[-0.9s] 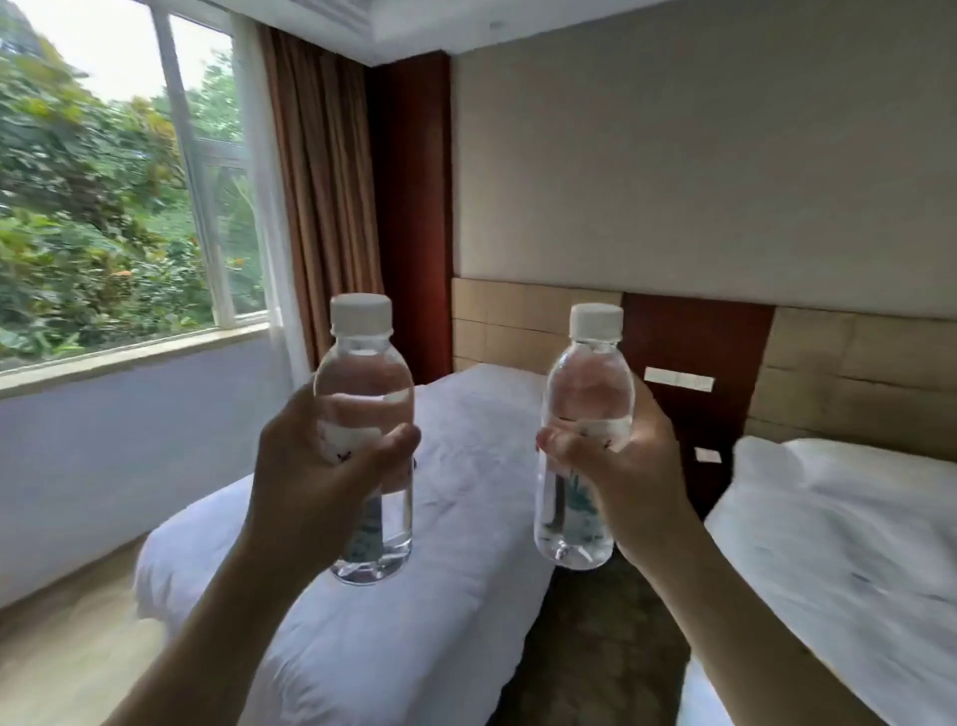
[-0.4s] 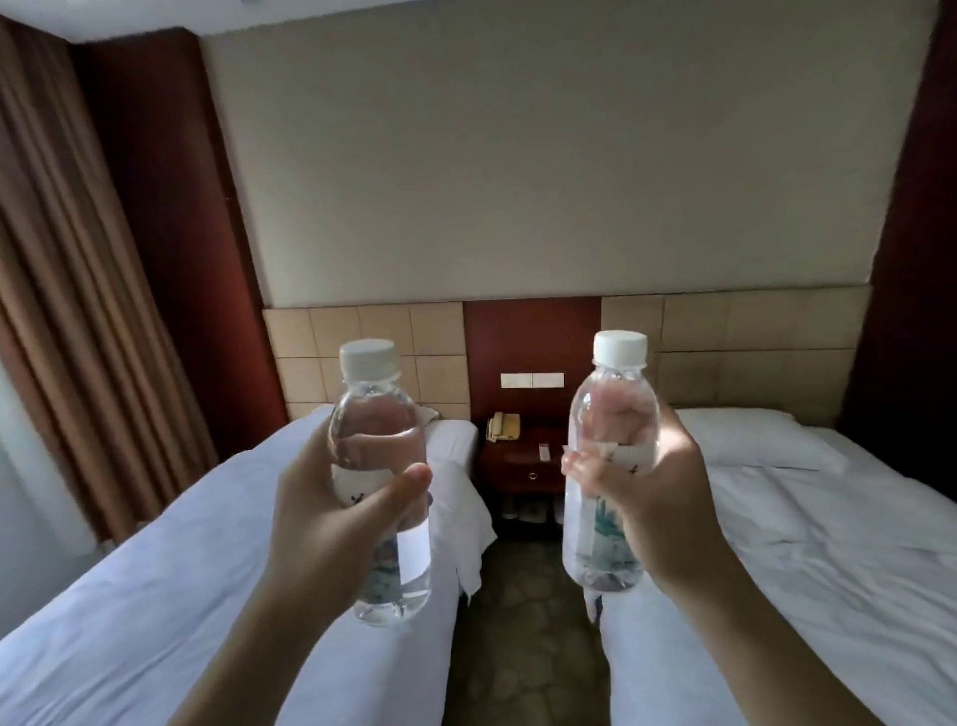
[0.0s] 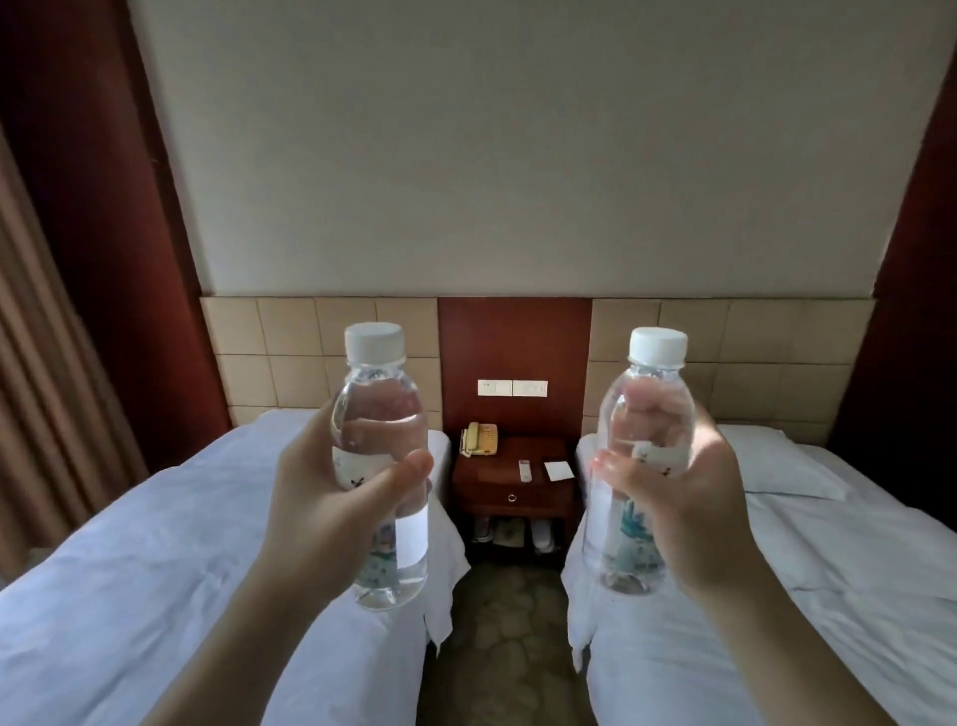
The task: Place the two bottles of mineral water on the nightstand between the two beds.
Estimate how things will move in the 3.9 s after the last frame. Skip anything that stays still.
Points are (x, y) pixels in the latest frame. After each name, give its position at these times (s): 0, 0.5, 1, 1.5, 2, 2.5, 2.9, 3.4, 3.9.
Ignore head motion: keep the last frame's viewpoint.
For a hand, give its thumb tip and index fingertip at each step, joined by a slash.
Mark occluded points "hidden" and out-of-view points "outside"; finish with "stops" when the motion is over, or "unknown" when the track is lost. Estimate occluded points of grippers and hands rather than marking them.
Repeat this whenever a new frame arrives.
clear water bottle with white cap: (383, 467) (436, 321) (491, 306) (490, 309) (510, 351) (513, 414) (515, 434) stops
clear water bottle with white cap: (641, 463) (554, 336) (559, 308) (536, 309) (540, 357) (534, 418) (533, 435) stops
left hand: (421, 461)/(409, 406) (451, 319)/(447, 305) (502, 305)/(496, 298) (499, 311)/(494, 303) (517, 356)/(513, 346) (519, 419)/(515, 409) (520, 439)/(516, 430) stops
right hand: (596, 465)/(614, 412) (532, 336)/(548, 319) (546, 308)/(556, 295) (526, 310)/(535, 301) (530, 357)/(538, 355) (525, 424)/(532, 414) (526, 443)/(532, 430) stops

